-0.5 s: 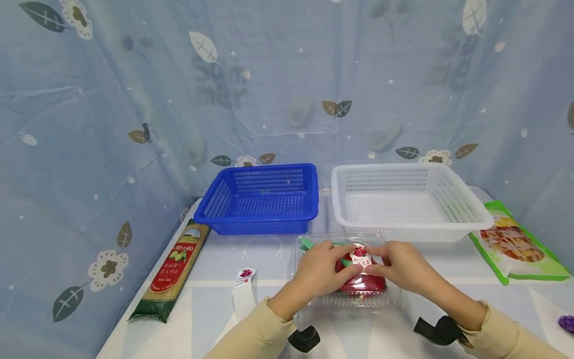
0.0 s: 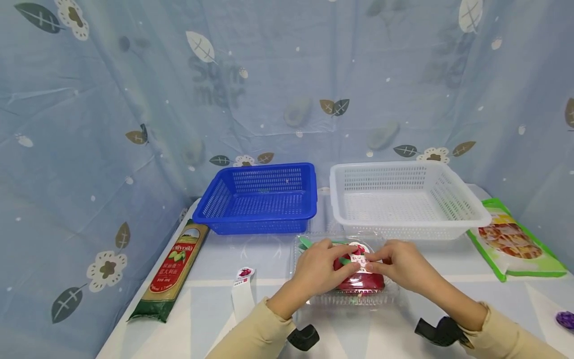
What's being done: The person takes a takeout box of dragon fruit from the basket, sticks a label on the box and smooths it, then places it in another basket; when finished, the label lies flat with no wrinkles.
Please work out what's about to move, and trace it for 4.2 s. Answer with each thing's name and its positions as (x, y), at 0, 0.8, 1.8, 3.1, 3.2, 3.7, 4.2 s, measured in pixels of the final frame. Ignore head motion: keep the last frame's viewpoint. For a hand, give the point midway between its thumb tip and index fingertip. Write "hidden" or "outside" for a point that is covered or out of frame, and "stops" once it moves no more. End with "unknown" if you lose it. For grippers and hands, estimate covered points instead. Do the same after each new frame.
left hand: (356, 258) (346, 252) (294, 255) (306, 261) stops
right hand: (363, 264) (364, 259) (395, 246) (418, 220) (416, 221) (411, 222) (410, 222)

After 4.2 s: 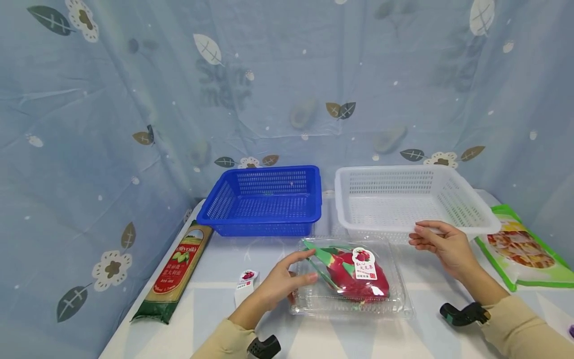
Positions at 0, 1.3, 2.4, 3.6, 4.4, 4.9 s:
clear takeout box of dragon fruit: (351, 277) (332, 225) (366, 178) (399, 192) (402, 200) (401, 201)
white and red dragon fruit label sticker: (364, 263) (340, 205) (379, 158) (418, 177) (420, 185) (420, 187)
left hand: (314, 264) (284, 221) (329, 165) (373, 174) (377, 183) (377, 187)

